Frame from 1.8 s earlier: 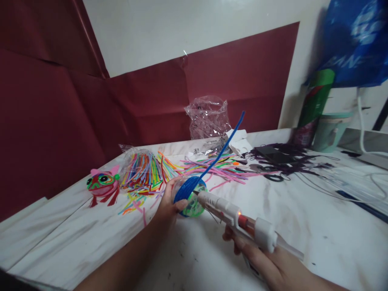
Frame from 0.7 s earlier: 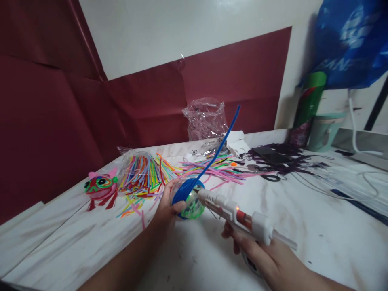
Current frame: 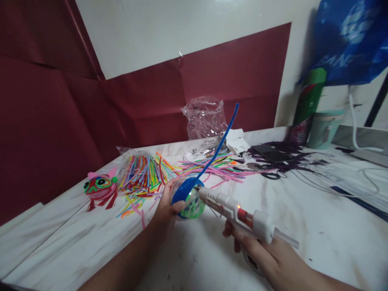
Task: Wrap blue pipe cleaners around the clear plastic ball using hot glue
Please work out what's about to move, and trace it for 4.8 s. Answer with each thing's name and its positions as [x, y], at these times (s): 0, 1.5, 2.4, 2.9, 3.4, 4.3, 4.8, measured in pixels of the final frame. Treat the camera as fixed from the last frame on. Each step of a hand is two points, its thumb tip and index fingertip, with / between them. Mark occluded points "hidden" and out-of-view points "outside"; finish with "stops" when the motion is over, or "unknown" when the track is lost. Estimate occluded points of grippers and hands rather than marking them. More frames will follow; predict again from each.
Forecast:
clear plastic ball with blue wrapping: [189, 198] [189, 198] [189, 198] [185, 194] [180, 194] [186, 198] [187, 199]
blue pipe cleaner: [220, 145] [217, 142] [221, 152] [213, 144] [200, 141] [247, 164] [249, 171]
white hot glue gun: [242, 217] [241, 220] [241, 219] [255, 198] [279, 208] [294, 215] [294, 215]
left hand: [185, 202]/[180, 180] [185, 202]/[180, 180] [186, 202]/[180, 180] [181, 198]/[174, 178] [174, 195]/[170, 177] [190, 211]/[178, 180] [194, 214]/[179, 182]
right hand: [235, 225]/[229, 239] [234, 232]/[227, 241] [234, 232]/[227, 237] [259, 210]/[260, 218] [294, 217]/[288, 207] [199, 193]/[202, 194] [198, 199]/[204, 201]

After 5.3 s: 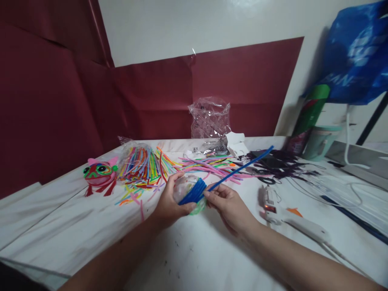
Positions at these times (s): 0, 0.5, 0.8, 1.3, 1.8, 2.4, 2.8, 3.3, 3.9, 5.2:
clear plastic ball with blue wrapping: [190, 193] [191, 195] [192, 195] [192, 197] [193, 198] [193, 199] [193, 197] [191, 194] [192, 194] [195, 201]
blue pipe cleaner: [239, 169] [248, 172] [246, 173] [249, 176] [230, 166] [233, 168] [233, 164] [222, 174] [201, 147] [205, 148]
left hand: [197, 205]/[184, 175] [197, 208]/[186, 178] [197, 207]/[186, 177] [196, 208]/[187, 179] [197, 208]/[188, 180] [198, 210]/[189, 182] [198, 209]/[190, 182] [193, 205]/[187, 178] [186, 196]/[183, 176] [186, 206]/[187, 179]
right hand: [203, 192]/[205, 194] [200, 197]/[206, 201] [204, 192]/[208, 197] [200, 196]/[207, 202] [205, 191]/[210, 197] [204, 193]/[208, 199] [204, 191]/[210, 200] [228, 164]/[230, 173] [245, 149]/[244, 154] [212, 187]/[209, 191]

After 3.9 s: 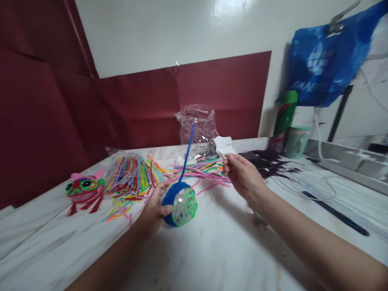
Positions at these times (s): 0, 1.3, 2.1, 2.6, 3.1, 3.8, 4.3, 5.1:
blue pipe cleaner: [187, 155] [190, 156] [180, 152] [220, 174] [222, 201] [221, 203] stops
left hand: [173, 207]/[171, 186] [172, 218]/[175, 188] [170, 203]/[170, 183] [182, 215]/[175, 188] [182, 218]/[179, 190] [185, 219]/[180, 191] stops
right hand: [227, 155]/[227, 159] [198, 194]/[196, 200] [235, 160]/[235, 160] [193, 209]/[185, 203] [192, 208]/[192, 208] [192, 211]/[193, 211] stops

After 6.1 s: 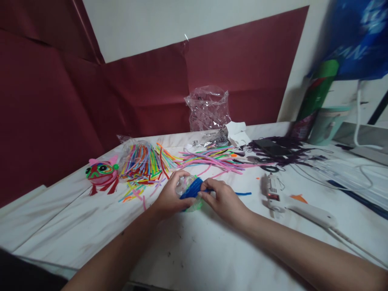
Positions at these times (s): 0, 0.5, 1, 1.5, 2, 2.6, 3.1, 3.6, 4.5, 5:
blue pipe cleaner: [233, 193] [235, 193] [239, 197] [215, 192] [216, 192] [214, 193] [215, 195] [214, 195] [195, 150] [194, 150]
left hand: [197, 200]/[190, 176] [196, 198]/[189, 175] [195, 201]/[190, 176] [194, 198]/[188, 176] [195, 201]/[189, 176] [196, 199]/[189, 178] [193, 199]/[187, 178] [196, 200]/[189, 178] [180, 181]/[181, 171] [177, 180]/[179, 168]
right hand: [202, 193]/[202, 195] [202, 191]/[201, 195] [203, 192]/[203, 197] [203, 191]/[204, 195] [203, 191]/[205, 195] [203, 198]/[203, 199] [203, 195]/[202, 199] [203, 195]/[203, 201] [199, 197]/[198, 179] [200, 193]/[199, 179]

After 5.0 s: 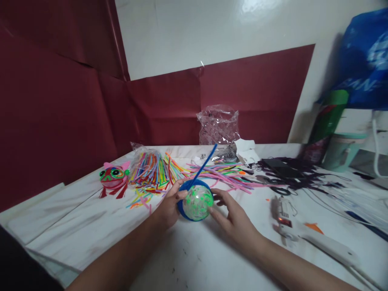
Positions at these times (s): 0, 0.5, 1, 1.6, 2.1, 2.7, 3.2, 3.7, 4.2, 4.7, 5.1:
clear plastic ball with blue wrapping: [195, 200] [193, 199] [190, 194] [187, 191] [187, 191] [187, 190] [189, 191] [188, 191] [193, 199] [198, 204] [199, 205]
blue pipe cleaner: [206, 163] [197, 158] [186, 155] [177, 154] [177, 155] [178, 154] [182, 154] [186, 154] [196, 162] [212, 171] [218, 173]
white hot glue gun: [301, 231] [301, 231] [301, 231] [301, 231] [301, 231] [301, 231] [301, 231] [301, 231] [291, 223] [276, 216] [240, 224]
left hand: [187, 192]/[190, 180] [184, 190]/[187, 180] [180, 184]/[184, 174] [173, 181]/[180, 174] [175, 180]/[183, 174] [177, 181]/[184, 174] [177, 180]/[183, 176] [182, 181]/[185, 175] [188, 189]/[189, 180] [193, 198]/[190, 187] [196, 199]/[193, 188]
right hand: [210, 207]/[208, 193] [214, 202]/[213, 199] [216, 200]/[217, 209] [215, 206]/[210, 204] [212, 215]/[201, 197] [211, 217]/[200, 198] [212, 217]/[200, 200] [271, 187]/[264, 183] [312, 238]/[301, 231] [268, 227]/[257, 232] [238, 238]/[233, 245]

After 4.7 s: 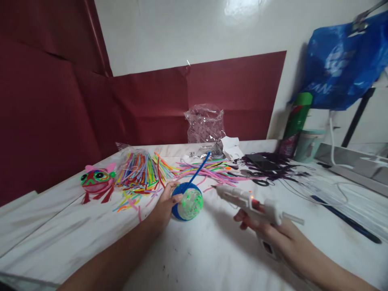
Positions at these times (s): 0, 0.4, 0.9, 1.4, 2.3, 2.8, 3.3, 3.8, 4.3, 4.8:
blue pipe cleaner: [199, 169] [205, 170] [208, 172] stops
white hot glue gun: [255, 206] [224, 216] [227, 216] [228, 216] [230, 216] [228, 216] [231, 215] [229, 217] [229, 218] [232, 216]
right hand: [249, 217]/[240, 222] [223, 230]/[219, 236] [226, 227]/[223, 238] stops

